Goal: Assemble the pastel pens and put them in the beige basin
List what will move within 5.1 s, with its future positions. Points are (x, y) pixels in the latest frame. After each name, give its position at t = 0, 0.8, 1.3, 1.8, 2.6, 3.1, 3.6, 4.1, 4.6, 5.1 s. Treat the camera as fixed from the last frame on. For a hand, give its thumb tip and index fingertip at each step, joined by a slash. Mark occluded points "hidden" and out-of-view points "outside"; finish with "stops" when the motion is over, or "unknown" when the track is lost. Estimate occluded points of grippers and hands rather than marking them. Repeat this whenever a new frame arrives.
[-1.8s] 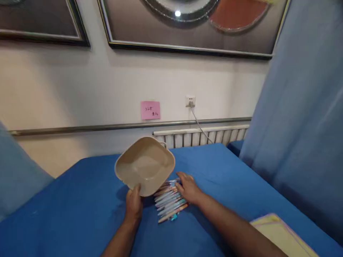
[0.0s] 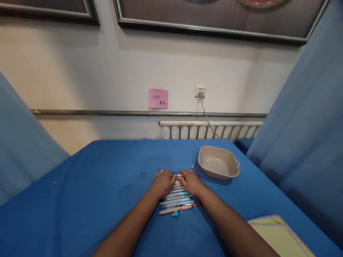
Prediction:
pale lavender pen: hidden (177, 174) (176, 167) (176, 168) (177, 167) (176, 163) (176, 163) (188, 163) hidden hidden
thin white pen refill: hidden hidden hidden hidden hidden (172, 163) (175, 163) (182, 166) (179, 164) (180, 164)
left hand: (176, 176)/(174, 178) (171, 176)/(173, 177) (169, 169)/(171, 168) (171, 170)/(171, 165) (168, 166)/(169, 173) (159, 160)/(160, 166) (163, 163)/(163, 166) (161, 162)/(160, 163) (168, 173)/(169, 171) (168, 174)/(172, 171)
right hand: (179, 176)/(178, 175) (180, 171)/(180, 174) (182, 164)/(182, 168) (180, 168)/(181, 168) (181, 167)/(182, 167) (184, 163)/(185, 165) (184, 163)/(184, 160) (186, 163)/(187, 161) (184, 166)/(182, 164) (184, 167)/(180, 164)

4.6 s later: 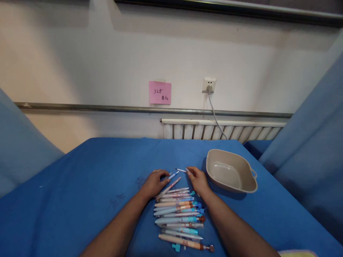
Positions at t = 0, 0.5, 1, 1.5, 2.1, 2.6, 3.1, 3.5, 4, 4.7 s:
cream and blue pen: (170, 177) (172, 177) (173, 173) (174, 177) (174, 173) (174, 177) (175, 178) (175, 176) (168, 170) (175, 179)
left hand: (170, 180)/(171, 177) (170, 181)/(174, 177) (166, 178)/(171, 177) (173, 180)/(176, 174) (169, 175)/(169, 175) (169, 175)/(169, 180) (171, 175)/(170, 182) (170, 175)/(171, 178) (162, 167)/(163, 171) (173, 180)/(176, 172)
right hand: (188, 172)/(186, 169) (188, 173)/(183, 168) (185, 174)/(181, 170) (180, 178)/(175, 177) (183, 174)/(180, 174) (179, 180)/(177, 180) (179, 181)/(177, 180) (180, 179)/(179, 179) (186, 175)/(184, 175) (182, 177)/(177, 175)

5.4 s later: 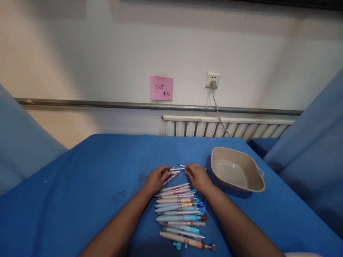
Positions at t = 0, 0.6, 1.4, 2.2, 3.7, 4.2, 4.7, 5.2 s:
pink patterned pen: hidden hidden (174, 175) (178, 171) (183, 168) (187, 166) (186, 172) (186, 167)
left hand: (171, 172)/(172, 169) (171, 176)/(168, 177) (174, 179)/(175, 175) (171, 173)/(173, 166) (170, 171)/(172, 168) (170, 171)/(171, 168) (173, 179)/(173, 171) (174, 169)/(174, 169)
right hand: (188, 172)/(184, 169) (183, 177)/(180, 174) (180, 176)/(177, 176) (184, 173)/(181, 172) (188, 167)/(186, 166) (188, 168)/(186, 167) (188, 178)/(186, 172) (189, 171)/(189, 168)

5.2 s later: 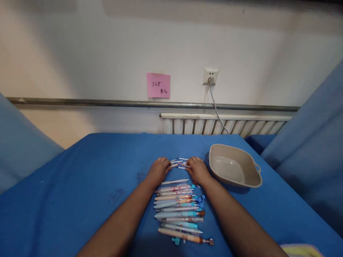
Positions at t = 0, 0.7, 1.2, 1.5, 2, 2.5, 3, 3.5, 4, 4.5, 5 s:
pale gray pen: (175, 181) (177, 176) (176, 174) (177, 174) (177, 173) (177, 172) (177, 167) (177, 172) (186, 166) (181, 175) hidden
left hand: (172, 167)/(172, 167) (170, 179)/(171, 179) (171, 175)/(172, 169) (170, 175)/(171, 165) (166, 169)/(169, 166) (170, 174)/(171, 165) (162, 167)/(163, 164) (168, 171)/(169, 170) (163, 167)/(163, 166) (167, 174)/(168, 172) (170, 186)/(173, 184)
right hand: (187, 168)/(187, 166) (182, 178)/(180, 177) (183, 174)/(180, 174) (184, 173)/(181, 173) (184, 173)/(182, 172) (185, 172)/(182, 171) (190, 166)/(189, 166) (187, 169)/(186, 168) (193, 164)/(191, 164) (186, 174)/(185, 171) (182, 185)/(179, 183)

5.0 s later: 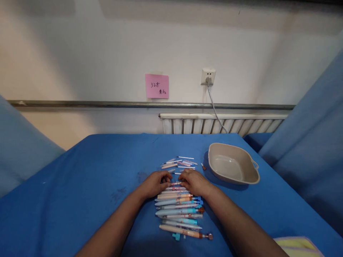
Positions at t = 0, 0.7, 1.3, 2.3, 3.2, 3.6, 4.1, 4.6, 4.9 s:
white and pink pen: (175, 183) (173, 177) (175, 174) (175, 176) (177, 170) (180, 169) hidden hidden hidden
pastel pen with teal charm: hidden hidden (175, 186) (175, 186) (175, 186) (175, 186) (175, 186) (175, 179) (176, 177)
left hand: (170, 184)/(173, 182) (171, 181)/(174, 177) (171, 174)/(174, 172) (172, 178)/(174, 166) (165, 168)/(166, 165) (166, 171)/(167, 167) (173, 187)/(175, 183) (171, 181)/(173, 181) (174, 178)/(174, 180)
right hand: (182, 183)/(179, 182) (182, 179)/(180, 179) (181, 176)/(177, 175) (180, 176)/(178, 176) (186, 167)/(187, 172) (189, 171)/(187, 169) (180, 187)/(177, 183) (179, 184)/(177, 179) (178, 179)/(176, 180)

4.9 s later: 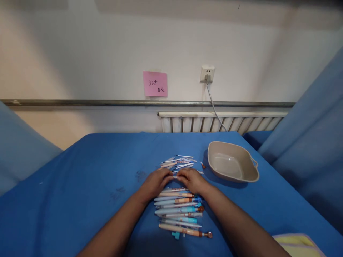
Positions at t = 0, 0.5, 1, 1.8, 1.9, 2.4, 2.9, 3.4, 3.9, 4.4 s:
slim white pen: hidden hidden hidden hidden hidden hidden (174, 189) (175, 177) (174, 174) (174, 173)
left hand: (173, 177)/(174, 179) (171, 175)/(171, 164) (169, 175)/(172, 173) (167, 172)/(168, 171) (169, 174)/(170, 170) (166, 173)/(166, 171) (167, 171)/(168, 166) (170, 174)/(171, 172) (172, 176)/(173, 165) (167, 170)/(171, 166)
right hand: (177, 178)/(175, 179) (179, 176)/(177, 176) (183, 172)/(181, 173) (192, 166)/(189, 166) (191, 167)/(188, 166) (188, 171)/(186, 167) (182, 178)/(181, 174) (183, 178)/(179, 177) (182, 175)/(178, 174) (182, 173)/(179, 173)

